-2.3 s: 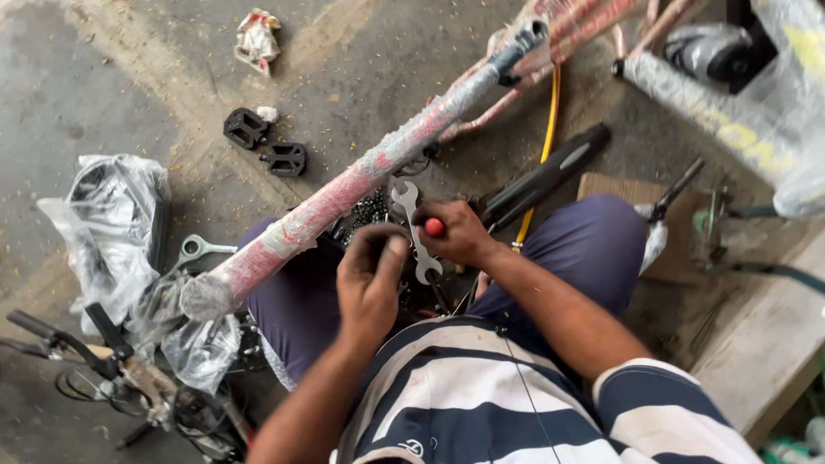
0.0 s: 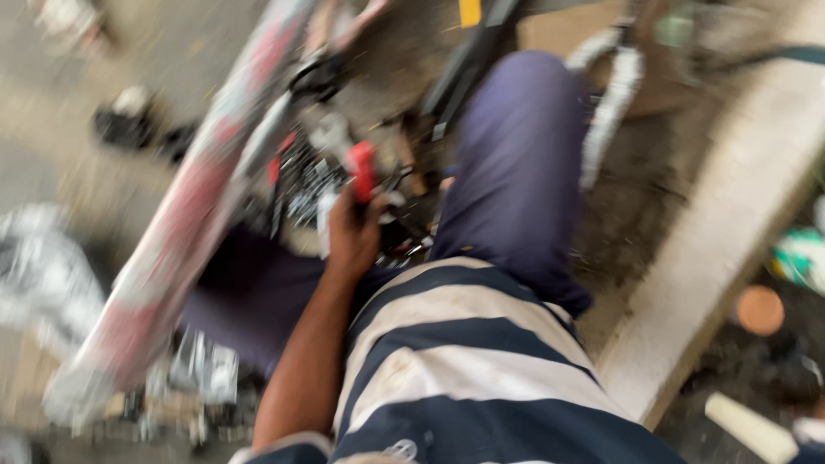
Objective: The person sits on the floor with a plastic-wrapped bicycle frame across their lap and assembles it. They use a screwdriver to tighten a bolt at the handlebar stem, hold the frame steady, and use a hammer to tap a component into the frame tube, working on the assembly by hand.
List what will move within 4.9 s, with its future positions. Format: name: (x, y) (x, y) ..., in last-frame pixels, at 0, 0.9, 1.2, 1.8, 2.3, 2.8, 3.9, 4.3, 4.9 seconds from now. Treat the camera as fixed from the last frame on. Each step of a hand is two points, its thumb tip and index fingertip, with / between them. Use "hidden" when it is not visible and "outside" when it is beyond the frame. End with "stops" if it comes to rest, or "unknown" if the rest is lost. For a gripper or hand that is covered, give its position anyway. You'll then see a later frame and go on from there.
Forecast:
red-handled screwdriver: (362, 174) (355, 197) (362, 186) (368, 181) (376, 175) (514, 154) (481, 117) (480, 119) (488, 128)
smartphone in black flip case: hidden outside outside outside outside (564, 134) (520, 155) (518, 156) (509, 165)
left hand: (380, 200)/(374, 189) (349, 187)/(354, 203) (357, 180)/(361, 197) (379, 186)/(374, 207) (403, 174)/(400, 190) (526, 173)/(470, 115) (511, 135)/(469, 116) (512, 136)/(464, 107) (515, 152)/(458, 119)
right hand: (810, 204)/outside outside outside outside outside (579, 140)/(581, 88) (554, 177)/(574, 152) (511, 203)/(551, 151) (586, 184)/(576, 113)

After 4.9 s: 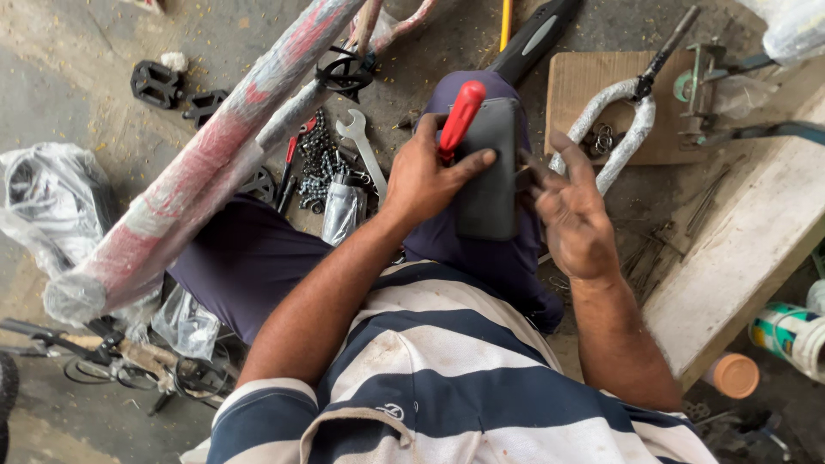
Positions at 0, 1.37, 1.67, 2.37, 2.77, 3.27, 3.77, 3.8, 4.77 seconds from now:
red-handled screwdriver: (459, 122) (372, 183) (400, 184) (404, 189) (401, 129) (400, 142) (400, 155) stops
plastic-wrapped red bicycle frame: (264, 88) (264, 88) (264, 88) (264, 88) (264, 88) (314, 61) (302, 60) (301, 62) (293, 60)
left hand: (493, 157)/(450, 121) (382, 183)/(376, 172) (421, 183)/(402, 191) (428, 198)/(418, 180) (421, 131)/(398, 139) (372, 78)/(362, 77) (362, 95)/(347, 84) (362, 95)/(347, 84) (335, 94)/(333, 88)
right hand: (548, 195)/(552, 132) (754, 297)/(763, 301) (709, 208)/(716, 203) (433, 133)/(419, 123) (415, 52)/(418, 44) (389, 53)/(383, 45) (350, 88)/(346, 80) (349, 88)/(344, 80) (328, 84)/(323, 75)

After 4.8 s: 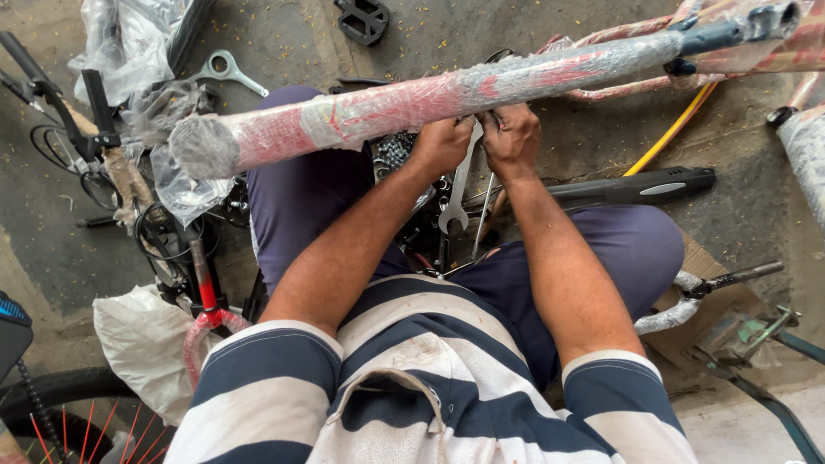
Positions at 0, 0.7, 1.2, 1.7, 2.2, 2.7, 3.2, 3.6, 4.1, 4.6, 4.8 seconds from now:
plastic-wrapped red bicycle frame: (490, 85) (483, 87) (480, 83) (482, 84) (490, 85) (491, 81) (458, 87) (437, 95) (443, 97) stops
left hand: (474, 117)/(474, 108) (466, 121)/(464, 122) (473, 106)/(477, 90) (477, 96)/(469, 95) (467, 142)/(484, 112) (421, 116)/(421, 60) (397, 118)/(407, 63) stops
right hand: (481, 110)/(483, 99) (476, 105)/(483, 103) (480, 112)/(479, 118) (468, 123)/(472, 105) (468, 111)/(473, 118) (476, 106)/(481, 113) (466, 96)/(483, 85) (459, 88)/(477, 79) (461, 88)/(479, 82) (470, 91)/(483, 74) (468, 88)/(485, 76)

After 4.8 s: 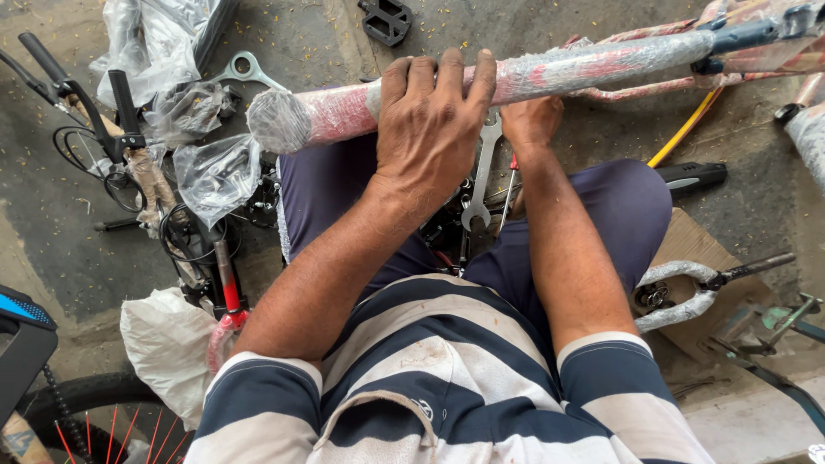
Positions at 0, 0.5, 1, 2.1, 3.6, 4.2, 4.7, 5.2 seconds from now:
red-handled screwdriver: (511, 187) (511, 187) (511, 187) (529, 185) (636, 46) (633, 67) (629, 59) (624, 58)
plastic-wrapped red bicycle frame: (531, 75) (529, 69) (514, 54) (517, 1) (524, 43) (524, 49) (509, 56) (503, 59)
left hand: (463, 106)/(478, 47) (455, 95)/(475, 38) (438, 60)/(449, 13) (478, 25)/outside (529, 41)/(445, 36) (525, 45)/(477, 32) (513, 46)/(492, 36) (508, 49)/(488, 39)
right hand: (504, 83)/(520, 71) (508, 81)/(523, 68) (499, 94)/(510, 97) (545, 195)/(539, 180) (665, 73)/(650, 48) (649, 83)/(671, 54) (648, 73)/(661, 49) (636, 78)/(656, 52)

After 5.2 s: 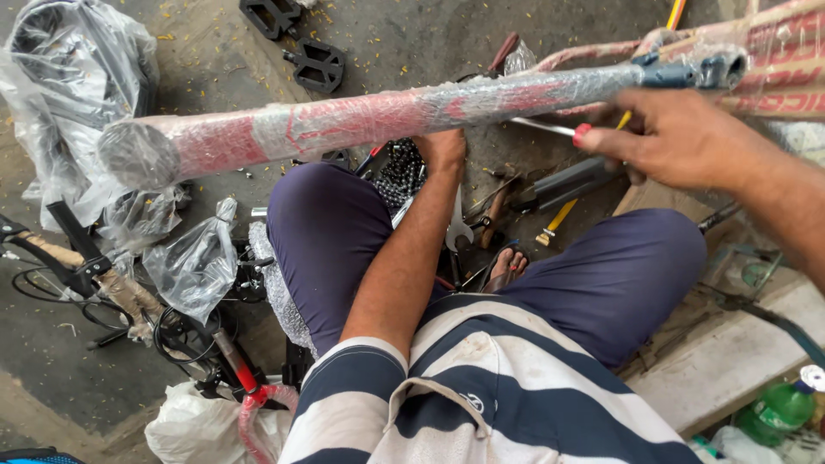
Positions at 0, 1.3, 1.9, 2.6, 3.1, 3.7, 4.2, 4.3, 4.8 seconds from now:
red-handled screwdriver: (580, 134) (591, 119) (588, 119) (587, 129) (588, 117) (598, 117) (592, 129) (586, 141) (592, 122)
right hand: (595, 151)/(607, 117) (613, 135)/(612, 106) (602, 146)/(609, 112) (599, 140)/(617, 116) (606, 135)/(616, 110) (631, 141)/(618, 121) (611, 141)/(608, 127) (598, 156)/(610, 131) (616, 144)/(616, 120)

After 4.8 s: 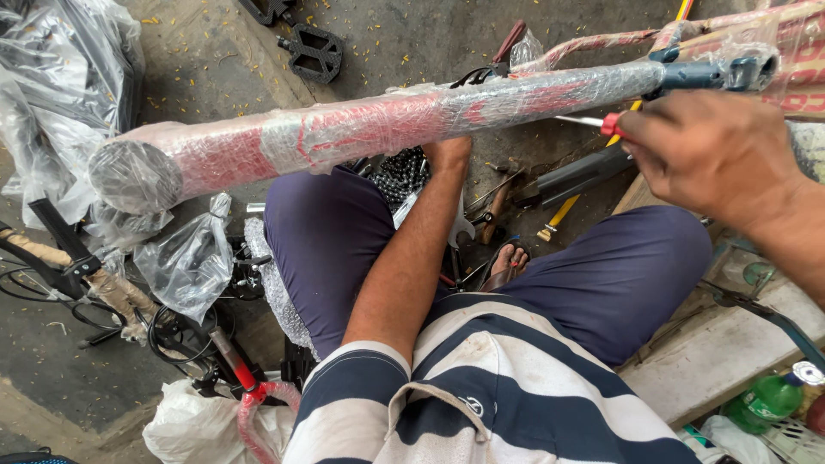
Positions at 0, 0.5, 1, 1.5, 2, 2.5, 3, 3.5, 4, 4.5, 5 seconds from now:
red-handled screwdriver: (608, 124) (610, 123) (605, 138) (609, 129) (608, 121) (620, 155) (614, 244) (627, 259) (632, 324) (625, 389) (609, 267)
plastic-wrapped red bicycle frame: (474, 107) (477, 106) (475, 106) (472, 106) (473, 104) (456, 106) (526, 112) (430, 101) (330, 97) (354, 104) (379, 112)
left hand: (465, 99)/(447, 92) (465, 103)/(448, 97) (463, 99)/(446, 90) (465, 99)/(442, 90) (462, 99)/(444, 90) (457, 99)/(443, 89) (556, 182)/(562, 134) (422, 130)/(426, 86) (362, 118)/(361, 73) unknown
right hand: (634, 147)/(635, 123) (630, 146)/(637, 117) (620, 141)/(636, 128) (627, 152)/(630, 117) (638, 131)/(638, 117) (636, 187)/(642, 147) (613, 268)/(634, 245) (623, 285)/(643, 264) (630, 350)/(655, 337) (647, 419)/(657, 397) (637, 300)/(640, 269)

